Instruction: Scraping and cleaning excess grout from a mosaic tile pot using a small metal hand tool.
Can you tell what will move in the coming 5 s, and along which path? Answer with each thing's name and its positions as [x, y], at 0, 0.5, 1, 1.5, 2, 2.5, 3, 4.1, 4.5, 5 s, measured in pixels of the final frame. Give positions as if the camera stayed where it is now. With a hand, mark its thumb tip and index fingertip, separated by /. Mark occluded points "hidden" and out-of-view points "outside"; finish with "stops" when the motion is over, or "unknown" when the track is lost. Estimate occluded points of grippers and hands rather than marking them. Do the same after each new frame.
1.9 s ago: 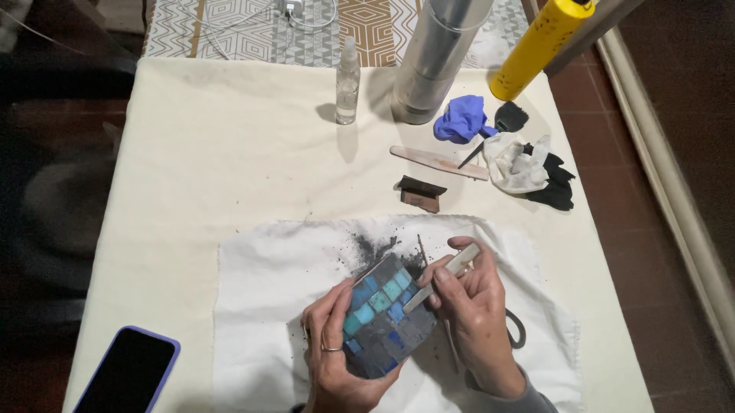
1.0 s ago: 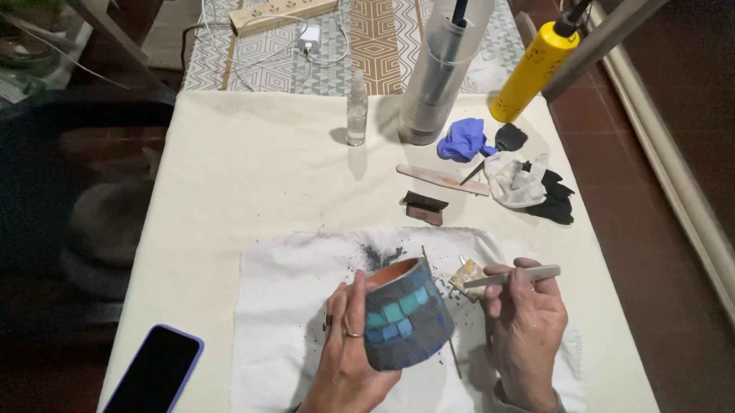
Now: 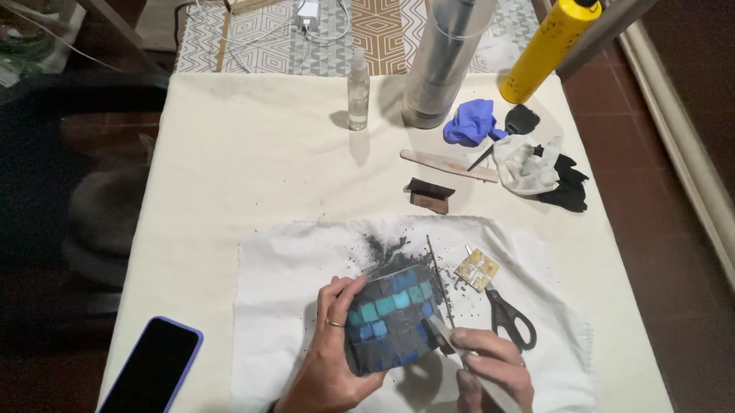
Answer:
small flat metal scraping tool: [473, 369] [438, 369] [439, 364] [426, 366] [430, 373] [437, 371] [445, 365] [432, 360] [440, 368] [420, 365]
left hand: [386, 367]/[363, 280] [416, 362]/[369, 286] [414, 361]/[371, 289] [420, 348]/[346, 288] [409, 351]/[341, 290] [418, 356]/[338, 287] [418, 359]/[339, 286] [416, 360]/[364, 289] [415, 361]/[364, 289] [408, 355]/[363, 291]
right hand: [465, 369]/[473, 358] [430, 396]/[428, 359] [449, 386]/[447, 373] [435, 375]/[437, 385] [433, 388]/[424, 362] [429, 392]/[446, 376] [448, 377]/[453, 362] [429, 385]/[433, 362] [439, 381]/[448, 367] [411, 370]/[425, 367]

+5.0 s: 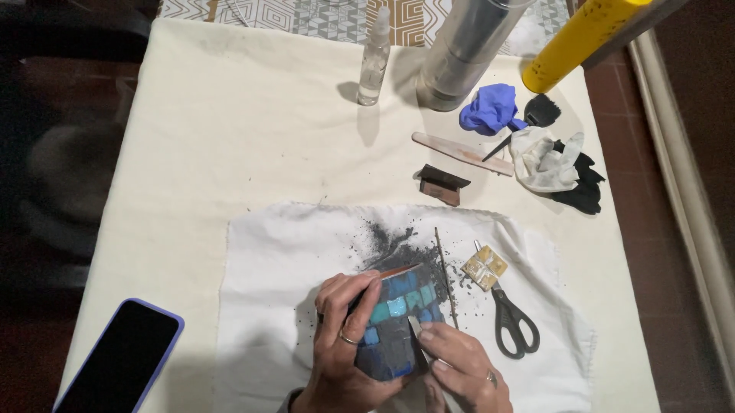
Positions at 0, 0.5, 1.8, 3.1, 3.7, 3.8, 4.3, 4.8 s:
small flat metal scraping tool: [432, 364] [441, 375] [445, 355] [476, 297] [469, 304] [469, 308] [482, 302] [470, 307]
right hand: [420, 368]/[439, 367] [437, 382]/[453, 380] [437, 362]/[446, 350] [487, 284]/[510, 250] [475, 289]/[488, 275] [474, 292]/[488, 282] [497, 287]/[507, 272] [482, 295]/[497, 279]

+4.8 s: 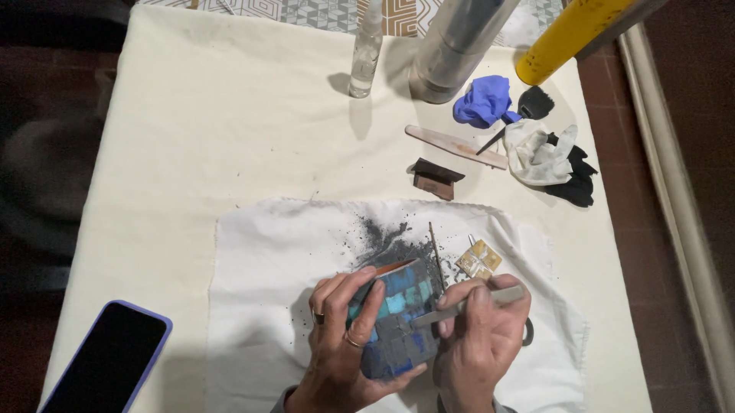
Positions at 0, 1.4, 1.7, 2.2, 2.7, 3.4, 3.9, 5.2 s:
small flat metal scraping tool: [467, 306] [472, 291] [474, 297] [456, 371] [441, 370] [428, 367] stops
left hand: [425, 356]/[386, 286] [434, 360]/[416, 314] [427, 352]/[392, 333] [425, 350]/[382, 287] [426, 353]/[388, 283] [420, 360]/[403, 292] [415, 360]/[406, 298] [428, 364]/[411, 303]
right hand: [479, 294]/[494, 278] [491, 281]/[499, 266] [491, 288]/[506, 271] [488, 401]/[488, 396] [455, 397]/[443, 380] [427, 394]/[422, 370] [445, 393]/[433, 372] [438, 393]/[432, 368]

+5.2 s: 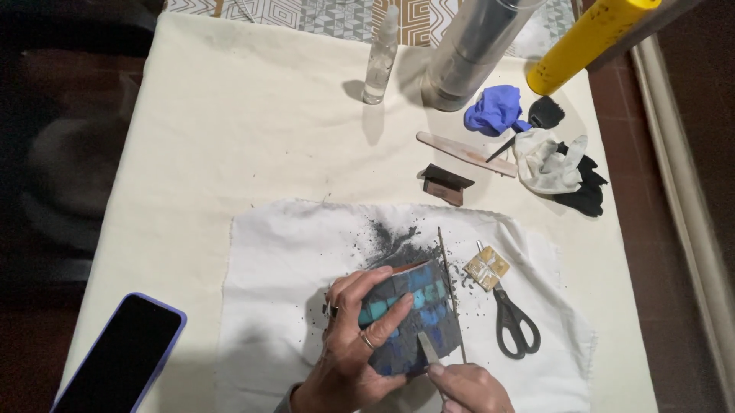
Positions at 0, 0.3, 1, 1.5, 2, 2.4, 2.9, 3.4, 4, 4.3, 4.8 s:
small flat metal scraping tool: [438, 371] [436, 360] [439, 372] [432, 368] [432, 370] [426, 362] [423, 373] [425, 373] [426, 376] [419, 359] [419, 373]
left hand: [433, 365]/[418, 304] [433, 364]/[419, 305] [428, 353]/[417, 303] [434, 357]/[371, 275] [437, 360]/[372, 279] [427, 359]/[371, 276] [427, 354]/[368, 276] [429, 358]/[370, 277] [436, 365]/[375, 275] [421, 349]/[371, 277] [433, 362]/[373, 277]
right hand: [443, 396]/[437, 371] [436, 383]/[443, 389] [454, 400]/[433, 381] [441, 398]/[425, 374] [437, 395]/[423, 377] [421, 390]/[423, 390] [426, 398]/[415, 378] [426, 397]/[416, 379] [424, 396]/[415, 381] [414, 385]/[422, 392] [424, 399]/[408, 379]

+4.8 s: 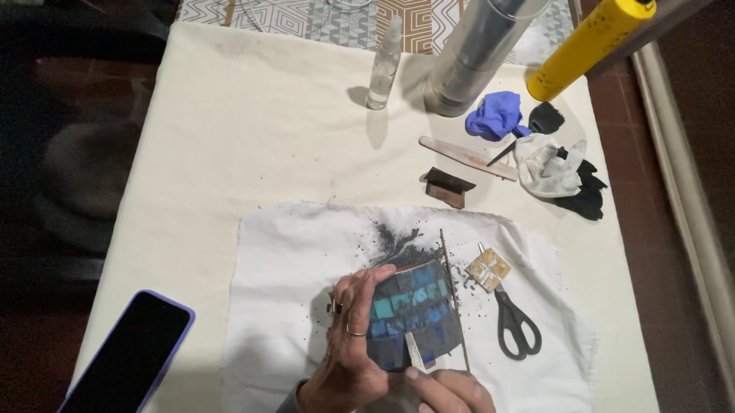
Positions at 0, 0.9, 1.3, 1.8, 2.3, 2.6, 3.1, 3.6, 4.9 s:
blue mosaic tile pot: [411, 315] [410, 317] [411, 317] [411, 317] [411, 316] [410, 317] [412, 318] [412, 316] [422, 304]
small flat metal scraping tool: [421, 373] [426, 350] [433, 360] [426, 355] [430, 371] [440, 370] [445, 350] [450, 347] [543, 322]
left hand: [434, 360]/[375, 275] [429, 350]/[371, 278] [439, 362]/[371, 278] [430, 349]/[371, 275] [430, 352]/[374, 275] [433, 350]/[371, 276] [429, 352]/[376, 277] [433, 353]/[374, 275] [427, 342]/[378, 256]
right hand: [426, 399]/[410, 379] [420, 386]/[424, 374] [428, 387]/[428, 383] [415, 377]/[426, 376] [444, 387]/[436, 384] [446, 391]/[442, 380] [438, 380]/[447, 373] [445, 372]/[455, 367] [566, 332]/[559, 316]

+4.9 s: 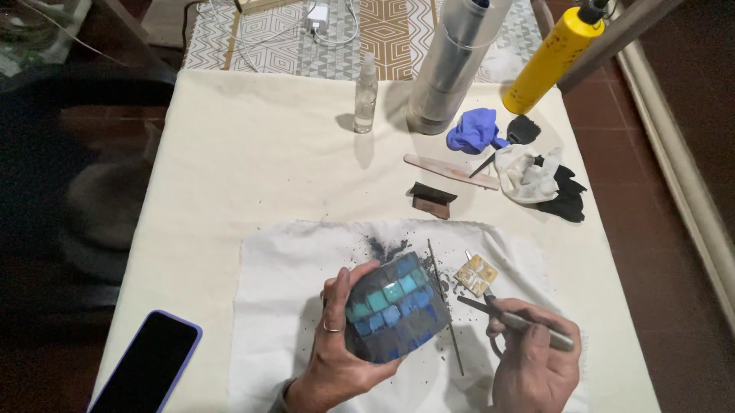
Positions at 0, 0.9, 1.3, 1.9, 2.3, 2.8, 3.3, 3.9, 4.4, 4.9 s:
small flat metal scraping tool: [516, 320] [450, 287] [492, 322] [462, 378] [465, 377] [465, 375] [449, 358] [457, 368] [449, 367] [454, 378]
left hand: [407, 345]/[347, 265] [397, 355]/[353, 267] [408, 353]/[363, 269] [415, 341]/[359, 279] [408, 345]/[354, 282] [412, 350]/[355, 283] [410, 346]/[351, 278] [412, 348]/[352, 282] stops
right hand: [537, 328]/[530, 313] [453, 281]/[469, 257] [514, 322]/[518, 311] [464, 396]/[458, 381] [467, 398]/[458, 382] [469, 371]/[458, 392] [469, 385]/[446, 359] [468, 390]/[455, 373] [448, 391]/[440, 368] [456, 404]/[449, 383]

